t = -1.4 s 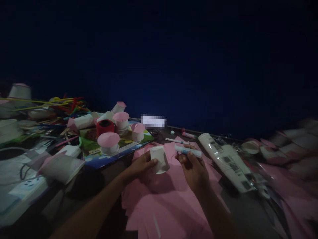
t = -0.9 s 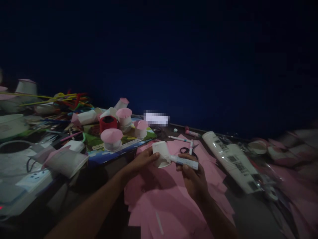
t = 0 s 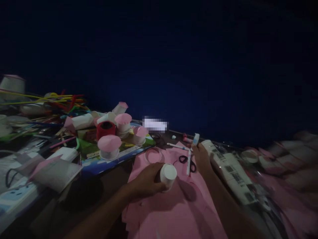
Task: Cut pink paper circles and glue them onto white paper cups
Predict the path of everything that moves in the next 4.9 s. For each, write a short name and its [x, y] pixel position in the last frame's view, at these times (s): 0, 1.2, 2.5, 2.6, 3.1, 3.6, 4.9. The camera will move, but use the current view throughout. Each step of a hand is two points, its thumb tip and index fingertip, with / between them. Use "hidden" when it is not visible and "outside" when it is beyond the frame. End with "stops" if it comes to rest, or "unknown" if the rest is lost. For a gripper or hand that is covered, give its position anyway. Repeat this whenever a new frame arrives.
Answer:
white paper cup: [168, 176] [169, 177] [168, 187] [168, 187] [168, 187] [168, 187] [175, 177]
white and blue glue tube: [196, 140] [185, 135] stops
white pen with teal band: [178, 147] [179, 147] [188, 170] [191, 173] [194, 185] [197, 176] [193, 170]
left hand: [165, 187]/[169, 173] [165, 193]/[169, 165] [167, 174]/[168, 175] [169, 177]/[168, 179] [169, 188]/[169, 207] [171, 180]/[169, 175] [158, 168]/[159, 169]
right hand: [192, 144]/[190, 143] [181, 150]/[179, 151] [179, 173]/[179, 171] [177, 175]/[175, 173] [184, 192]/[177, 192] [185, 175]/[180, 173] [183, 166]/[182, 156]

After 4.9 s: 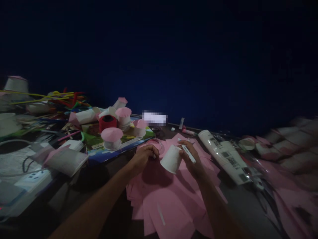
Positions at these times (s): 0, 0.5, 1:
white paper cup: [171, 159] [169, 163] [160, 153]
left hand: [157, 154]/[158, 155] [168, 162]/[171, 154] [159, 151]/[161, 146]
right hand: [180, 151]/[179, 143] [174, 154]/[174, 145] [194, 145]/[183, 145]

